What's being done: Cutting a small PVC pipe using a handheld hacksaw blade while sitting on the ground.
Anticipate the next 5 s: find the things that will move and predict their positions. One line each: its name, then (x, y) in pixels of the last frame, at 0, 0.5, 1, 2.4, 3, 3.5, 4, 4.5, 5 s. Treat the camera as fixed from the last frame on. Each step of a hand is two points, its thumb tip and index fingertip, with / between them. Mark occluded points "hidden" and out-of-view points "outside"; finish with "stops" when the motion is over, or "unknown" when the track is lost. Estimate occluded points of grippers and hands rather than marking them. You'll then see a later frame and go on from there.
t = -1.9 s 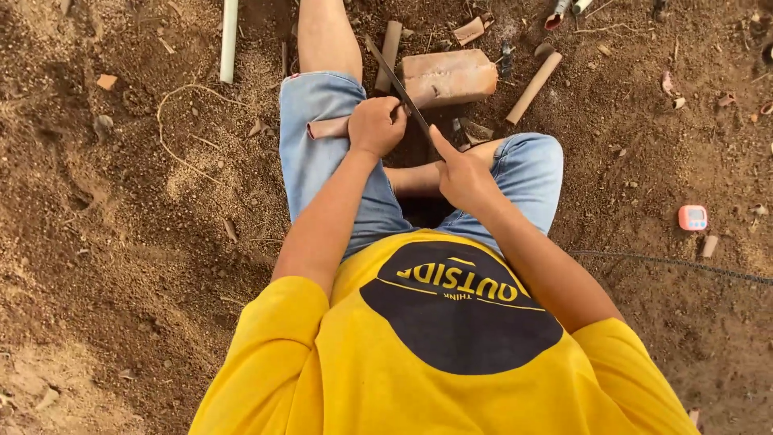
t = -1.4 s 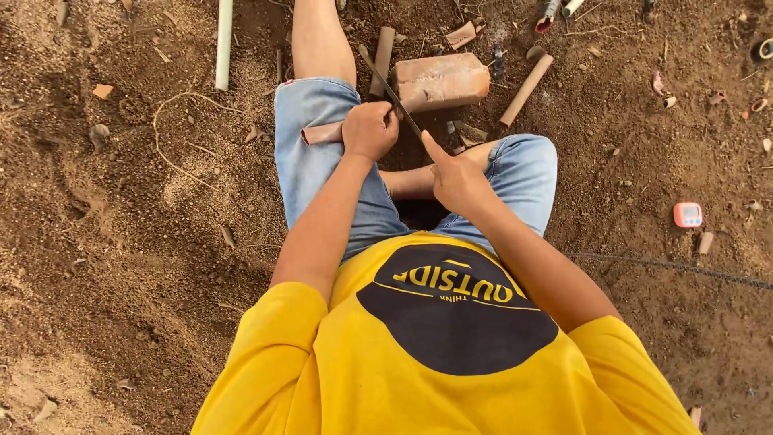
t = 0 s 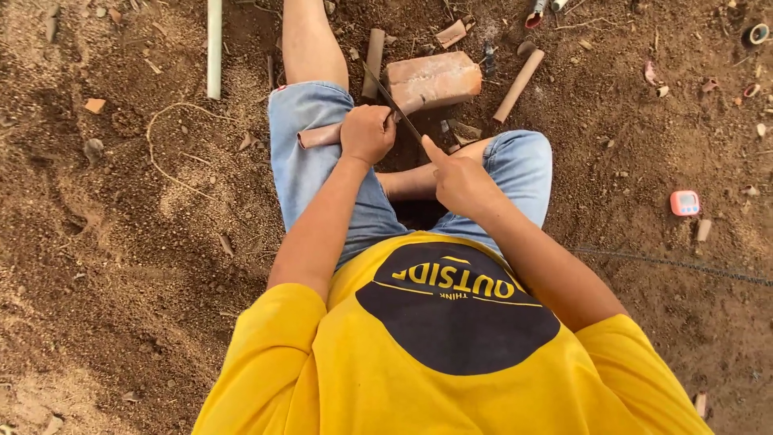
dark hacksaw blade: (397, 110) (396, 108) (392, 110) (388, 105) (396, 110) (395, 107) (386, 104) (380, 100) (379, 101)
right hand: (439, 173)/(425, 137) (436, 170)/(424, 136) (431, 170)/(422, 138) (434, 165)/(414, 134) (436, 175)/(426, 139) (436, 173)/(422, 138) (428, 170)/(411, 136) (423, 157)/(411, 123) (421, 164)/(411, 128)

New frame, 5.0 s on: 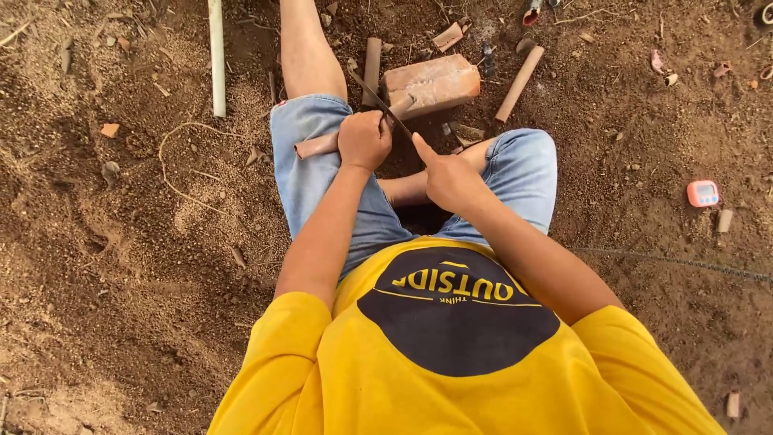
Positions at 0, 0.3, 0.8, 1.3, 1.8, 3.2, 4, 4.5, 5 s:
short pinkish-brown PVC pipe: (356, 130) (356, 134) (358, 143) (348, 141) (345, 153) (346, 140) (343, 142) (350, 143) (351, 141)
dark hacksaw blade: (384, 108) (386, 112) (395, 141) (385, 138) (393, 147) (382, 125) (376, 122) (375, 115) (375, 110)
left hand: (382, 121)/(381, 123) (386, 126)/(383, 131) (382, 141)/(378, 145) (372, 136)/(369, 138) (371, 148)/(365, 154) (370, 127)/(364, 130) (370, 125)/(361, 135) (377, 132)/(366, 134) (380, 131)/(371, 136)
right hand: (429, 167)/(417, 132) (431, 172)/(421, 135) (432, 183)/(416, 153) (419, 186)/(409, 152) (419, 192)/(421, 152) (434, 186)/(420, 153) (428, 176)/(411, 143) (425, 170)/(404, 137) (425, 172)/(406, 138)

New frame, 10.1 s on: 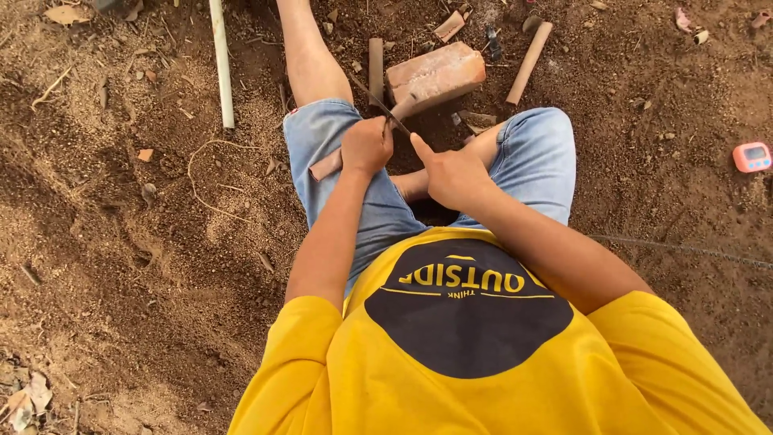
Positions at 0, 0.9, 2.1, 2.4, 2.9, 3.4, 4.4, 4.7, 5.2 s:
dark hacksaw blade: (383, 109) (387, 110) (388, 114) (379, 106) (386, 108) (387, 107) (401, 123) (388, 117) (388, 121)

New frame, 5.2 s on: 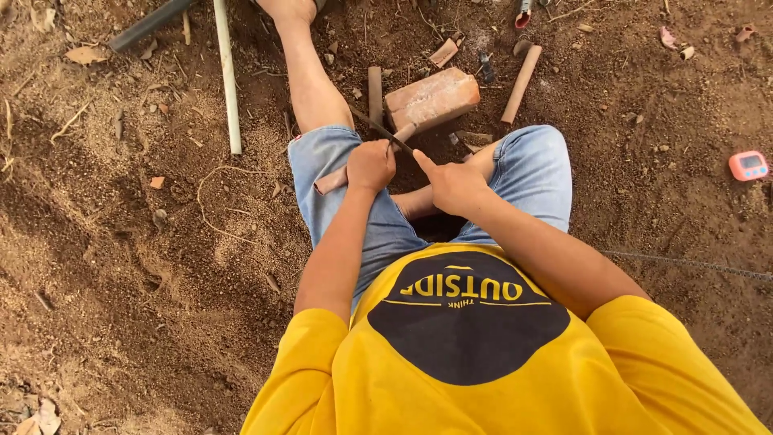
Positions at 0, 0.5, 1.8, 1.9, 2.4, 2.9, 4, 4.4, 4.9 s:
short pinkish-brown PVC pipe: (367, 160) (367, 158) (366, 151) (365, 153) (369, 151) (374, 147) (365, 121) (372, 130) (374, 137)
dark hacksaw blade: (386, 134) (386, 132) (393, 137) (388, 131) (403, 134) (401, 137) (395, 122) (390, 127) (396, 125)
left hand: (390, 148)/(387, 151) (391, 147)/(387, 151) (384, 133)/(383, 144) (389, 138)/(383, 149) (389, 134)/(389, 136) (377, 131)/(384, 147) (366, 118)/(369, 112) (390, 144)/(377, 126) (388, 132)/(378, 131)
right hand: (441, 181)/(420, 150) (438, 179)/(417, 150) (441, 189)/(419, 157) (436, 178)/(412, 147) (456, 185)/(439, 155) (457, 189)/(447, 163) (453, 190)/(448, 170) (454, 192)/(442, 163) (451, 188)/(448, 174)

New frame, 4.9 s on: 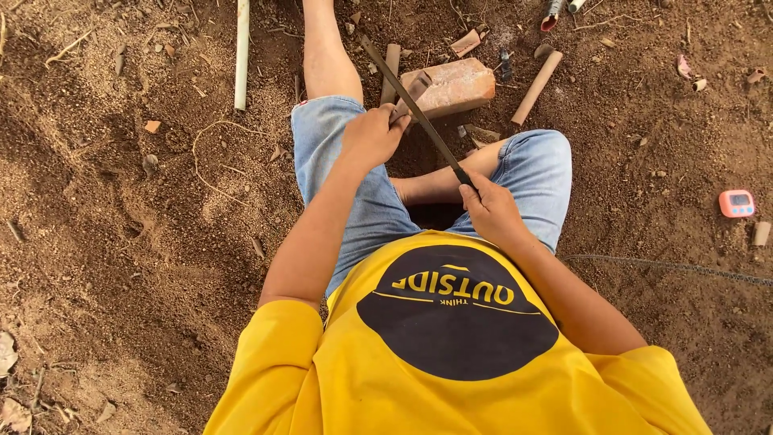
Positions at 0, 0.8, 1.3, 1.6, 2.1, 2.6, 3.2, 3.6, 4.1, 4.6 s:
short pinkish-brown PVC pipe: (389, 121) (378, 145) (382, 135) (383, 137) (379, 142) (377, 144) (378, 143) (378, 145) (387, 146) (385, 146)
dark hacksaw blade: (417, 112) (417, 131) (413, 125) (412, 124) (411, 122) (411, 126) (408, 124) (411, 126) stops
left hand: (406, 119)/(393, 115) (395, 132)/(391, 139) (395, 121)/(394, 137) (400, 122)/(394, 139) (399, 125)/(393, 138) (397, 128)/(391, 138) (397, 132)/(391, 142) (397, 131)/(389, 140) (406, 132)/(400, 144) (405, 135)/(396, 144)
right hand: (462, 186)/(460, 172) (465, 196)/(452, 164) (462, 187)/(449, 155) (461, 184)/(448, 152) (459, 184)/(444, 151) (460, 184)/(441, 150) stops

